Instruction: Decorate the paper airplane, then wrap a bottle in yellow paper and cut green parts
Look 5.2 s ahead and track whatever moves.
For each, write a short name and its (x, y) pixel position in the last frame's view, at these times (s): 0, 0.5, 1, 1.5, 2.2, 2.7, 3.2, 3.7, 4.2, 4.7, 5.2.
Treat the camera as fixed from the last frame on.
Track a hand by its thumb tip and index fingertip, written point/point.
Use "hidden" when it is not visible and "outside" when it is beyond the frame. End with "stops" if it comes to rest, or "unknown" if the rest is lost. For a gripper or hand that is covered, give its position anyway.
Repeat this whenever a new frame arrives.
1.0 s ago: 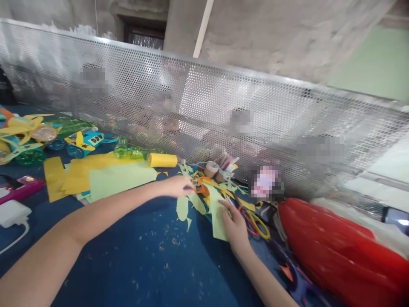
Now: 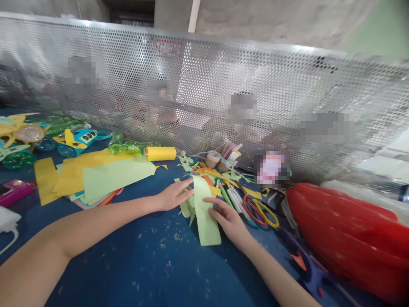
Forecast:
long light green paper strip: (206, 211) (201, 209) (200, 205) (202, 205) (195, 204) (195, 205) (195, 201) (194, 210) (196, 195) (207, 202) (206, 205)
left hand: (193, 191)/(195, 181) (191, 185)/(193, 176) (191, 183)/(193, 178) (191, 182)/(192, 187) (189, 177)/(192, 181) (189, 177)/(191, 183) (189, 179)/(191, 186) (189, 179)/(190, 187) (193, 188)/(191, 198) (200, 202)/(192, 213) (203, 212)/(201, 213)
right hand: (209, 209)/(203, 202) (212, 210)/(202, 206) (214, 208)/(206, 204) (217, 204)/(213, 206) (204, 218)/(198, 213) (203, 218)/(197, 213) (205, 218)/(200, 216) (203, 224)/(196, 218) (206, 216)/(208, 223) (212, 206)/(220, 220) (210, 207)/(215, 219)

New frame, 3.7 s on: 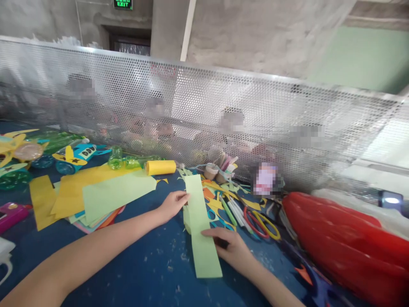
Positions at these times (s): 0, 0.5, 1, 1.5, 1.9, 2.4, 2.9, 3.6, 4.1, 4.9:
long light green paper strip: (201, 227) (204, 212) (218, 218) (216, 222) (215, 213) (236, 192) (230, 173) (223, 178) (228, 192) (228, 192)
rounded light green paper cutouts: (187, 219) (187, 219) (187, 219) (187, 219) (187, 219) (196, 220) (194, 219) stops
left hand: (192, 194)/(193, 202) (198, 203)/(195, 214) (205, 218)/(198, 230) (210, 229)/(206, 230) (199, 208)/(201, 200) (202, 222)/(206, 222) (204, 223)/(205, 226) (205, 224)/(204, 229) (205, 224)/(203, 229) (201, 221)/(201, 227)
right hand: (209, 241)/(201, 235) (212, 232)/(214, 240) (217, 222)/(226, 236) (215, 223)/(221, 235) (223, 221)/(227, 233) (248, 191)/(246, 184) (231, 175)/(234, 171) (217, 189)/(217, 184) (216, 189)/(216, 185) (213, 192)/(214, 187)

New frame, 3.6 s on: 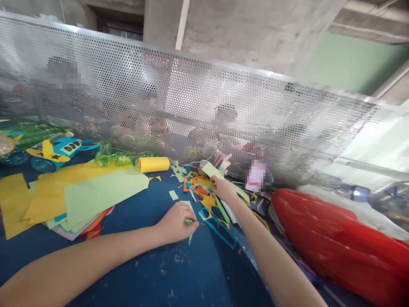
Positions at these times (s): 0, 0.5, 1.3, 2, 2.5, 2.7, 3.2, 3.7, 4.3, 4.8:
long light green paper strip: (217, 176) (223, 191) stops
small light green paper rectangle: hidden hidden hidden (209, 193) (222, 193) (197, 214) (191, 244) (192, 246) (187, 235) (191, 249)
rounded light green paper cutouts: (188, 222) (188, 222) (187, 220) (183, 214) stops
left hand: (199, 223)/(198, 228) (199, 223)/(197, 228) (195, 220)/(195, 226) (183, 212)/(186, 209) (175, 215)/(178, 212) (182, 222)/(185, 211) (183, 240)/(195, 233) (184, 241)/(194, 235) (182, 227)/(188, 222) (185, 253)/(184, 256)
right hand: (210, 186)/(211, 181) (209, 187)/(210, 182) (206, 189)/(207, 184) (217, 195)/(215, 197) (229, 196)/(228, 199) (209, 214)/(214, 218) (205, 217)/(197, 208) (221, 209)/(220, 212) (205, 206)/(201, 204) (201, 251)/(197, 254)

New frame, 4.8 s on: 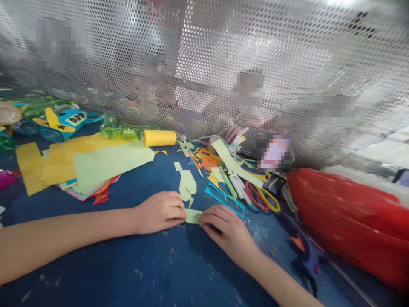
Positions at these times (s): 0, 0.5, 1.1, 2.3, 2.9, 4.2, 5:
small light green paper rectangle: (193, 217) (195, 214) (233, 167) (217, 172) (190, 202) stops
left hand: (187, 220)/(186, 222) (187, 210)/(188, 208) (186, 201)/(189, 200) (186, 205)/(189, 205) (186, 199)/(187, 192) (184, 197)/(183, 197) (184, 198)/(184, 197)
right hand: (203, 219)/(199, 222) (206, 214)/(206, 211) (238, 172)/(235, 171) (223, 177)/(221, 180) (196, 203)/(196, 208) (194, 204)/(194, 209) (256, 189)/(258, 191)

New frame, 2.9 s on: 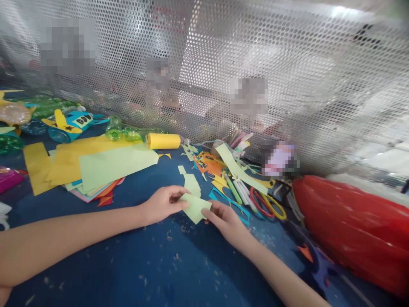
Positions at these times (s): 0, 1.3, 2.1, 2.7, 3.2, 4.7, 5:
red and yellow scissors: (262, 201) (262, 201) (257, 199) (270, 199) (301, 175) (208, 221) (208, 220)
small light green paper rectangle: (195, 207) (193, 206) (195, 206) (195, 207) (192, 196) (191, 180) (191, 180)
left hand: (190, 204)/(192, 197) (188, 201)/(187, 202) (189, 203)/(188, 201) (189, 204)/(189, 202) (188, 193)/(184, 192) (189, 178)/(184, 180) (189, 180)/(183, 180)
right hand: (201, 208)/(200, 213) (198, 209)/(198, 214) (261, 196)/(263, 198) (274, 200)/(283, 195) (274, 172)/(280, 183) (205, 224)/(209, 236) (206, 223)/(208, 236)

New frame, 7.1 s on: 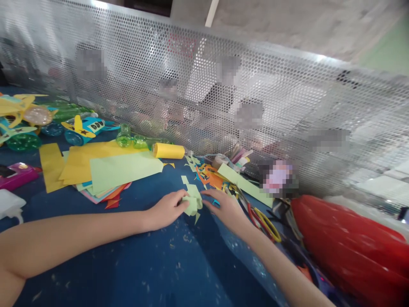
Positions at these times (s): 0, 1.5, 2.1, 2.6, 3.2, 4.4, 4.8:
small light green paper rectangle: (190, 206) (191, 212) (191, 204) (189, 198) (200, 228) (199, 234) (199, 233)
light green paper offcut: hidden (197, 197) (231, 181) (233, 186) stops
left hand: (189, 201)/(189, 204) (188, 210)/(194, 208) (188, 199)/(187, 202) (190, 200)/(185, 202) (186, 203)/(191, 195) (196, 236)/(195, 241) (196, 236)/(192, 238)
right hand: (206, 200)/(202, 195) (196, 199)/(193, 195) (234, 186)/(231, 177) (192, 203)/(195, 201) (210, 230)/(203, 232) (205, 240)/(198, 242) (204, 239)/(199, 240)

